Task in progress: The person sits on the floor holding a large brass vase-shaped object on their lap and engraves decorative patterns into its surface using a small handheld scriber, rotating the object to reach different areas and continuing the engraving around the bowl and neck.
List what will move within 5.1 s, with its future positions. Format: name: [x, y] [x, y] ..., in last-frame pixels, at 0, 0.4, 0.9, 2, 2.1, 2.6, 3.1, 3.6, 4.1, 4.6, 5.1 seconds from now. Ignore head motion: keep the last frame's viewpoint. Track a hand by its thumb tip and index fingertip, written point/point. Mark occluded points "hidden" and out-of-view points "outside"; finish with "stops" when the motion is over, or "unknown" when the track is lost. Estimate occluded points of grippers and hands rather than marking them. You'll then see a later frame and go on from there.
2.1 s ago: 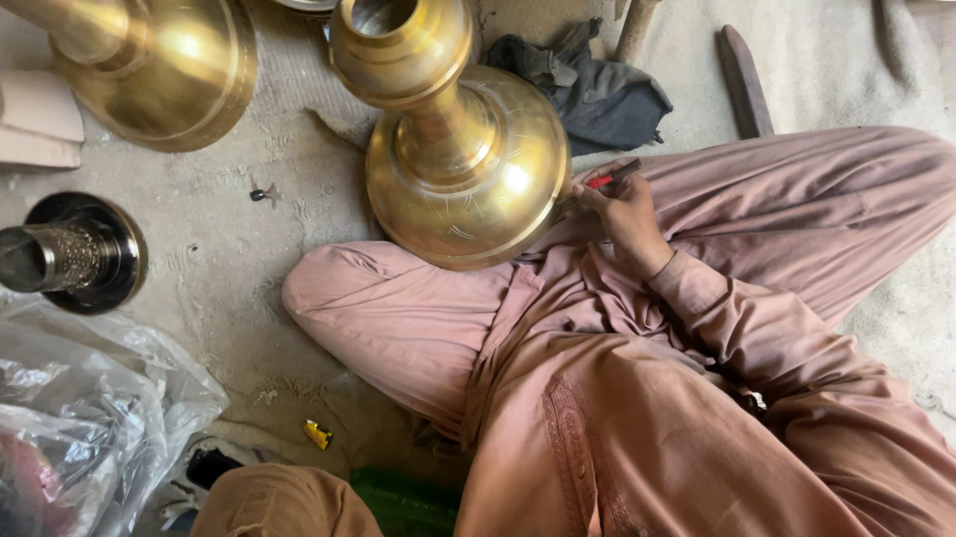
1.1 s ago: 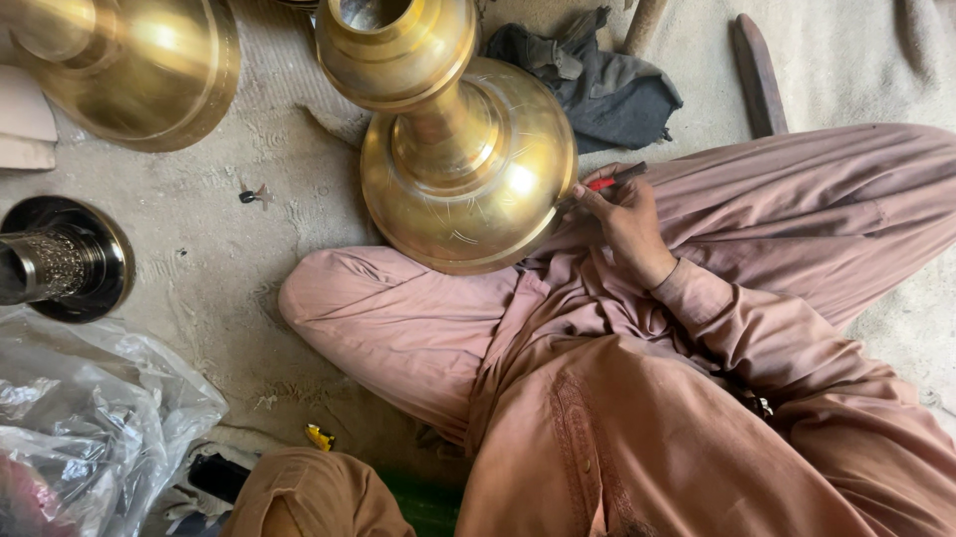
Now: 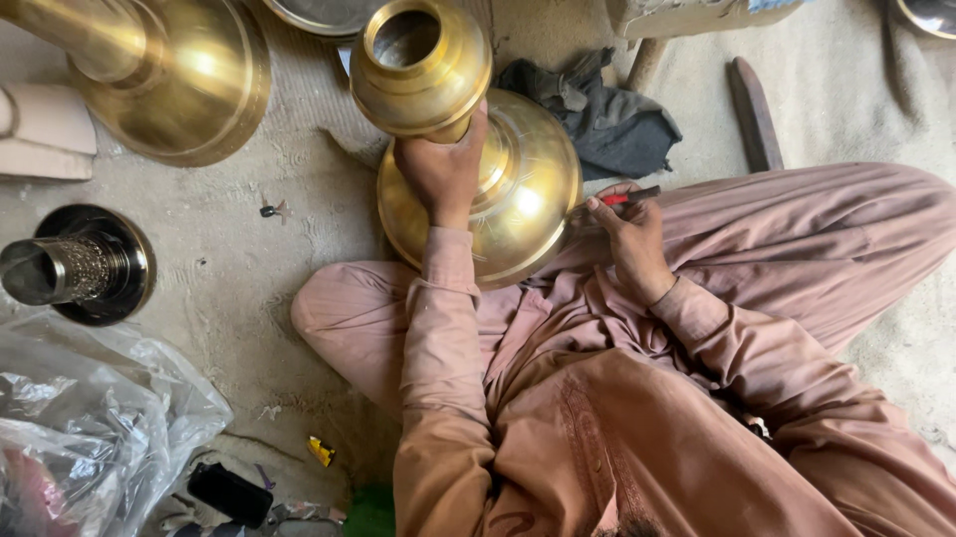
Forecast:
large engraved brass vase: [481, 161] [446, 165] [465, 174] [470, 174] stops
red and black scriber: [618, 198] [650, 189] [621, 208] [630, 212] [627, 212] [627, 207] [626, 210] [605, 222] [598, 227] [596, 234] [586, 242]
left hand: [482, 103]/[455, 94] [440, 111]/[417, 86] [477, 130]/[457, 101] [478, 132]/[453, 105] [477, 133]/[453, 105] [478, 131]/[455, 107] [480, 129]/[455, 107] [480, 123]/[451, 105] [487, 137]/[465, 104] [451, 166]/[402, 118] [417, 185]/[387, 167]
right hand: [595, 202]/[595, 200] [621, 191]/[623, 188] [594, 212]/[596, 210] [603, 214]/[602, 214] [600, 216]/[600, 215] [601, 212]/[601, 211] [599, 214]/[599, 214] [578, 230]/[581, 222] [571, 239]/[575, 229] [568, 244]/[571, 235] [560, 250]/[565, 244]

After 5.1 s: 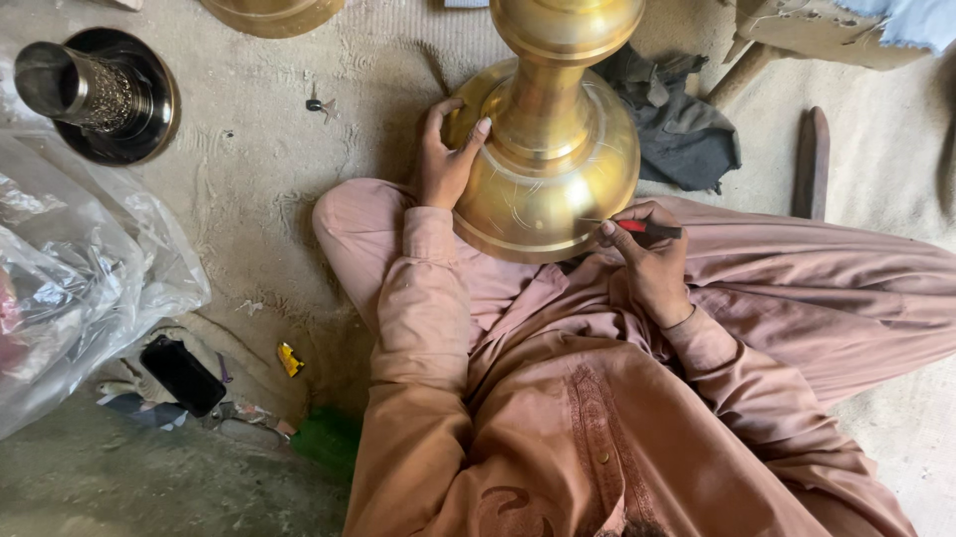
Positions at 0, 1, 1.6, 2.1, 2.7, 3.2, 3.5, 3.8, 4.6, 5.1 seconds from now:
red and black scriber: [635, 225] [578, 192] [584, 193] [599, 194] [614, 212] [606, 222] [596, 229] [583, 238] [689, 182] [689, 164]
left hand: [493, 114]/[465, 88] [489, 108]/[463, 86] [491, 106]/[465, 84] [490, 105]/[467, 84] [489, 106]/[466, 85] [490, 106]/[467, 84] [490, 105]/[466, 84] [489, 105]/[468, 84] [589, 96]/[567, 33] [550, 233]/[534, 188]
right hand: [606, 225]/[612, 222] [550, 203]/[561, 197] [566, 206]/[566, 200] [571, 201]/[577, 197] [588, 198]/[595, 198] [575, 210]/[584, 212] [568, 219]/[577, 219] [562, 234]/[565, 231] [674, 159]/[675, 159] [697, 130]/[671, 127]

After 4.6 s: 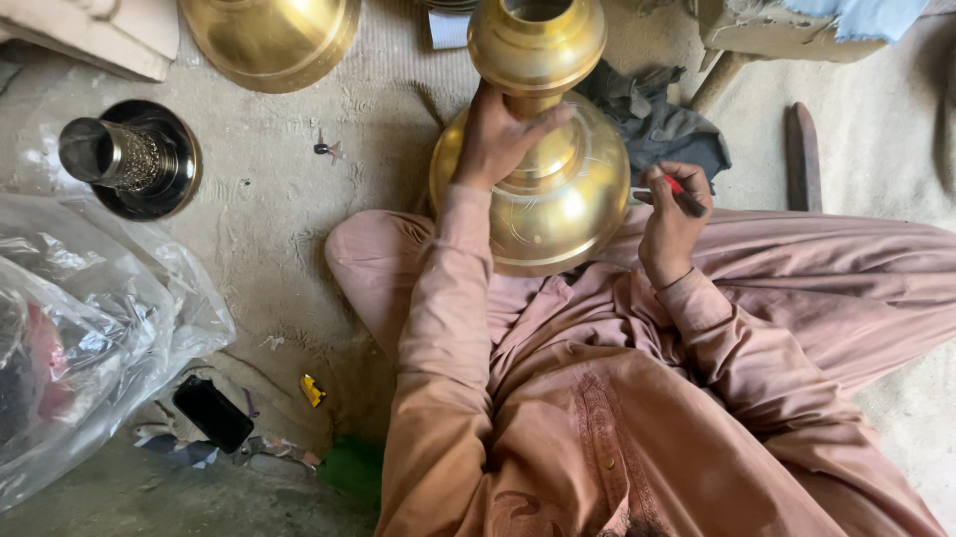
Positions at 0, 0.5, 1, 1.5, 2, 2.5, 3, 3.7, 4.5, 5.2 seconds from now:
large engraved brass vase: [535, 155] [530, 160] [476, 190] [488, 196] [497, 196] [498, 207] [486, 205] stops
red and black scriber: [674, 185] [673, 168] [634, 95] [616, 89] [606, 58] [607, 70] [588, 129] [542, 123] [548, 161] [556, 110]
left hand: [567, 116]/[542, 62] [541, 243]/[523, 203] [513, 306]/[503, 282] [541, 305]/[527, 283] [543, 300]/[526, 279] [375, 111]/[369, 101] [379, 102]/[389, 110] stops
right hand: [656, 165]/[658, 165] [676, 136]/[651, 135] [627, 51]/[605, 63] [603, 57]/[583, 70] [585, 48]/[577, 57] [585, 51]/[576, 57] [558, 115]/[560, 115] [507, 117]/[523, 118] [507, 152]/[521, 154] [524, 136]/[535, 124]

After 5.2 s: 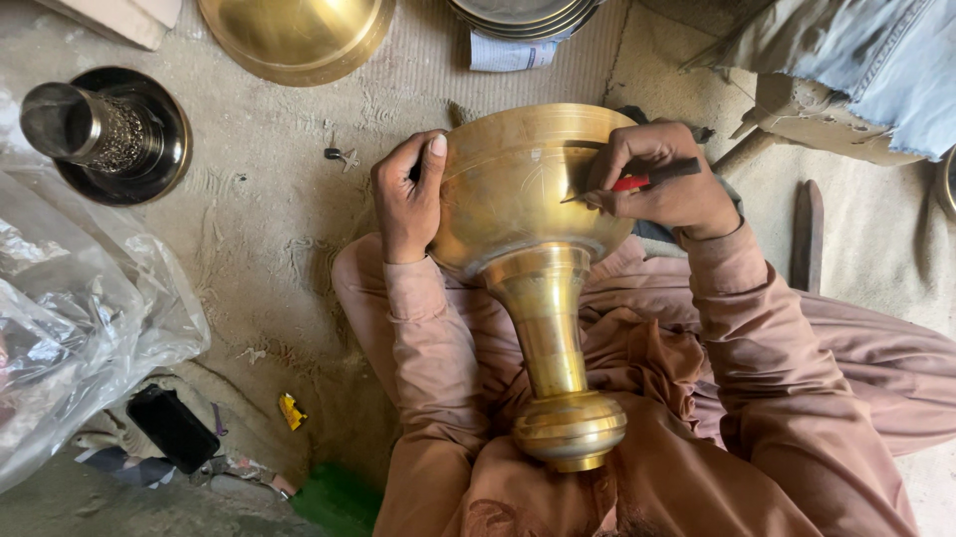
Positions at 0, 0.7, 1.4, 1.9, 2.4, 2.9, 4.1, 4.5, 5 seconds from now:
red and black scriber: [633, 182] [648, 182] [693, 207] [663, 220] [610, 207] [615, 207] [596, 244] [592, 253] [589, 257]
right hand: [593, 201]/[609, 193] [608, 198]/[619, 189] [657, 188]/[670, 193] [626, 201]/[641, 204] [567, 191]/[586, 197] [576, 191]/[590, 199] [556, 226]/[574, 235] [561, 225]/[574, 237] [554, 231]/[574, 244]

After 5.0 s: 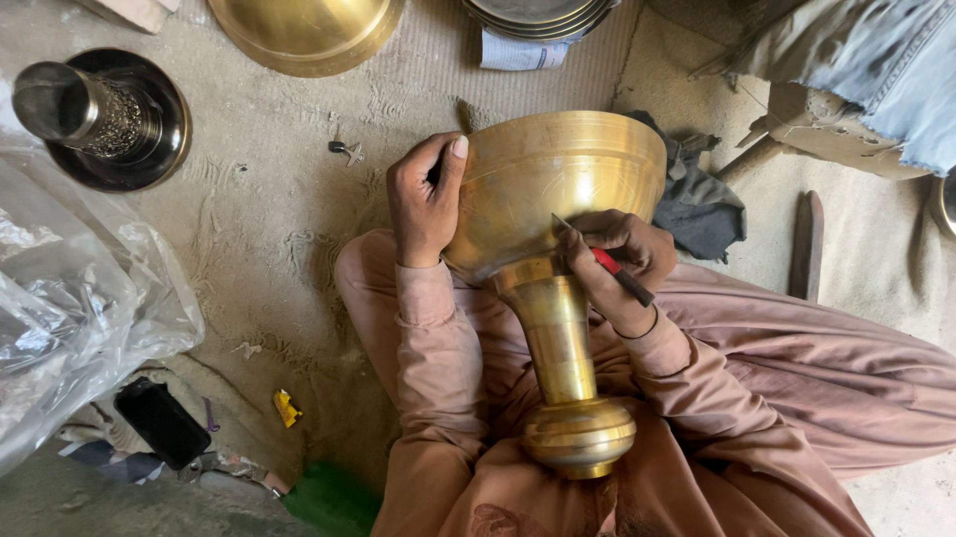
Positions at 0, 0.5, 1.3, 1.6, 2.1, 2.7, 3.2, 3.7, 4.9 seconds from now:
red and black scriber: [605, 260] [598, 268] [582, 281] [657, 202] [618, 199] [625, 191] [633, 200] [635, 218] [613, 190]
right hand: [571, 233]/[591, 246] [565, 241]/[588, 257] [551, 258]/[567, 265] [627, 198]/[639, 187] [590, 199]/[600, 186] [594, 203]/[602, 186] [604, 212]/[611, 198] [623, 223]/[621, 211] [591, 196]/[598, 180]

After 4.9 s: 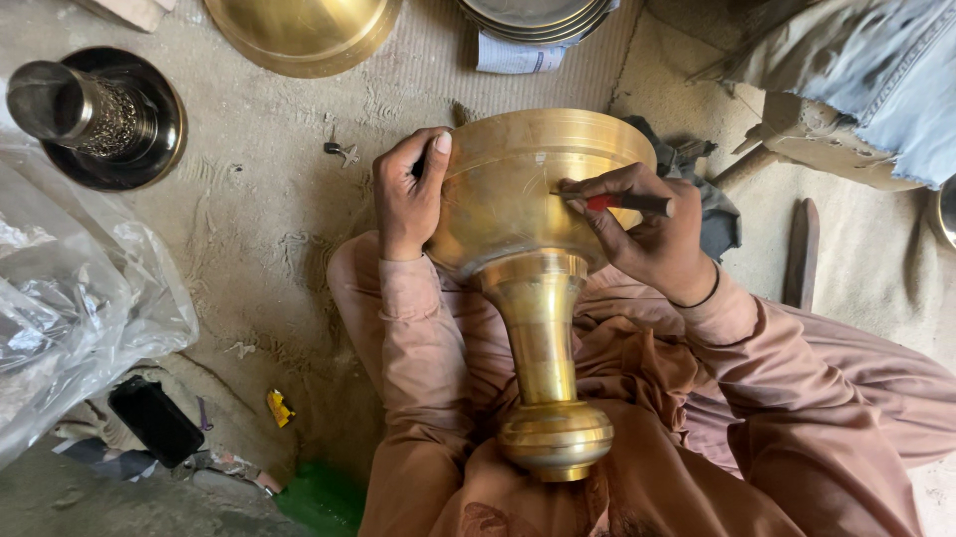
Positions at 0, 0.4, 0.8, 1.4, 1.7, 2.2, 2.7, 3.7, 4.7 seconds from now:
red and black scriber: [602, 201] [606, 201] [612, 210] [617, 214] [618, 222] [624, 224] [617, 226] [607, 211] [619, 225]
right hand: [581, 207]/[587, 192] [583, 213]/[587, 197] [593, 217]/[598, 204] [601, 226]/[603, 208] [607, 231]/[601, 216] [620, 235]/[611, 221] [602, 230]/[596, 214] [588, 219]/[592, 208] [610, 237]/[600, 220]

